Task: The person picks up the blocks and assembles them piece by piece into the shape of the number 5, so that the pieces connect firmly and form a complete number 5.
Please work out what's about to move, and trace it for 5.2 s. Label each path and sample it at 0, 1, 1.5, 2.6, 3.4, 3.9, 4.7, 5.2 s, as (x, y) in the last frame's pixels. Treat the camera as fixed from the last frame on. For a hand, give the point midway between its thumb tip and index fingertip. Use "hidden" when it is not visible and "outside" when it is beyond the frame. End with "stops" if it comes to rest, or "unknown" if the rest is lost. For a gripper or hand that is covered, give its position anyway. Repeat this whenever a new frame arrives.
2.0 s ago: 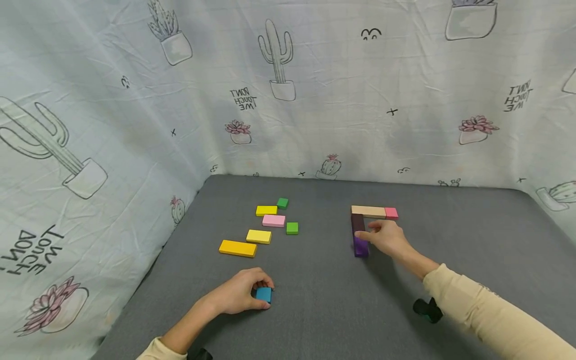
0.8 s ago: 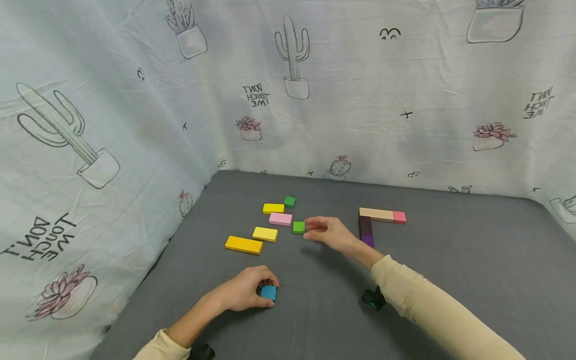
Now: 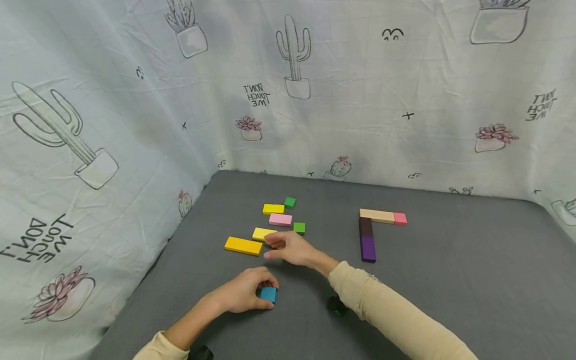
long orange block: (243, 246) (241, 246) (246, 247) (277, 246) (283, 249) (303, 238) (356, 234) (389, 243)
right hand: (261, 248) (241, 247) (246, 250) (277, 247) (279, 252) (300, 241) (354, 237) (387, 246)

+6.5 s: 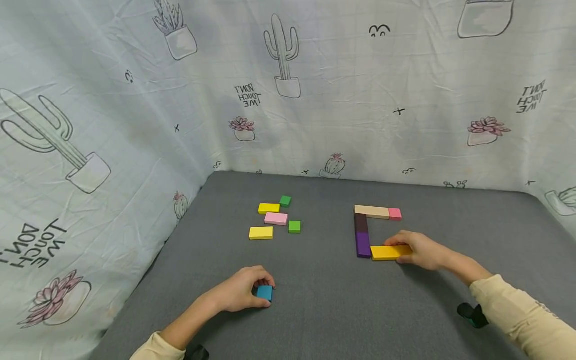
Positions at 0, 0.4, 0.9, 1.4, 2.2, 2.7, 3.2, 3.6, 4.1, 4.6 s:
light green square block: (294, 227) (294, 227) (294, 227) (294, 227) (294, 227) (293, 227) (294, 227) (296, 227) (313, 218) (339, 217)
right hand: (389, 255) (388, 250) (364, 230) (331, 221) (295, 224) (286, 228) (287, 229) (289, 229) (308, 220) (336, 220)

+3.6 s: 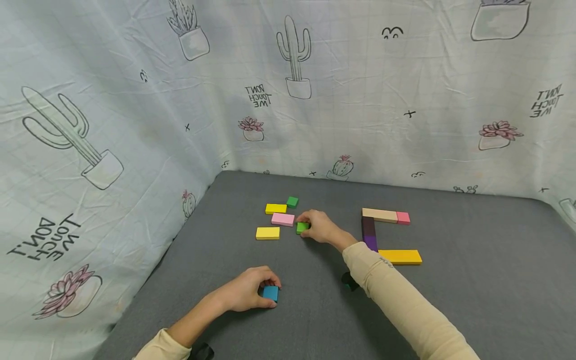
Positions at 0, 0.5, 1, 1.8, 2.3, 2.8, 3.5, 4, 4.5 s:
light green square block: (303, 228) (322, 220) (348, 219) (399, 240) (413, 256) (407, 272) (403, 271) (422, 268) (433, 257)
right hand: (296, 229) (315, 221) (344, 221) (393, 242) (405, 260) (401, 276) (398, 275) (417, 271) (428, 262)

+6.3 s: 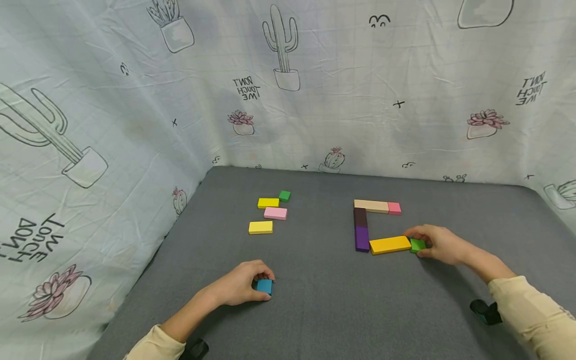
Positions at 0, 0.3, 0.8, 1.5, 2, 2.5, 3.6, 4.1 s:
right hand: (410, 247) (411, 248) (412, 250) (413, 249) (406, 230) (367, 198) (301, 198) (286, 204)

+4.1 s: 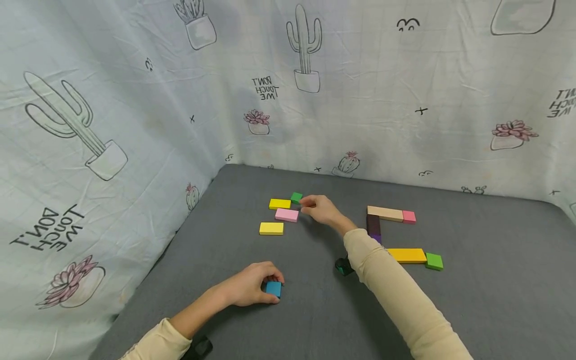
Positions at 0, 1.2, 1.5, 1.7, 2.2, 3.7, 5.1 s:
bright yellow rectangular block: (280, 204) (280, 204) (280, 204) (280, 203) (280, 205) (311, 197) (396, 201)
right hand: (298, 206) (286, 203) (285, 199) (281, 201) (279, 204) (305, 197) (394, 196)

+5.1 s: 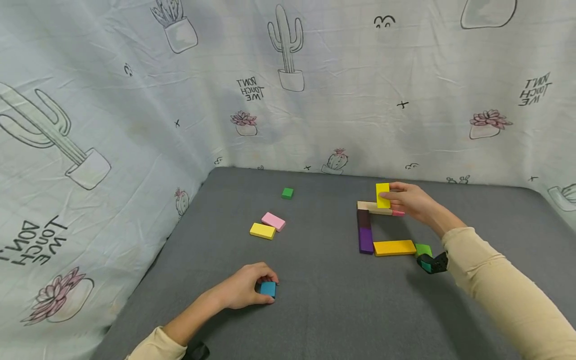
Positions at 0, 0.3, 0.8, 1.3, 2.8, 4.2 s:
bright yellow rectangular block: (383, 196) (397, 210) (419, 237) (429, 261) (430, 269) (429, 270)
right hand: (381, 190) (395, 205) (420, 232) (430, 257) (435, 268) (435, 269)

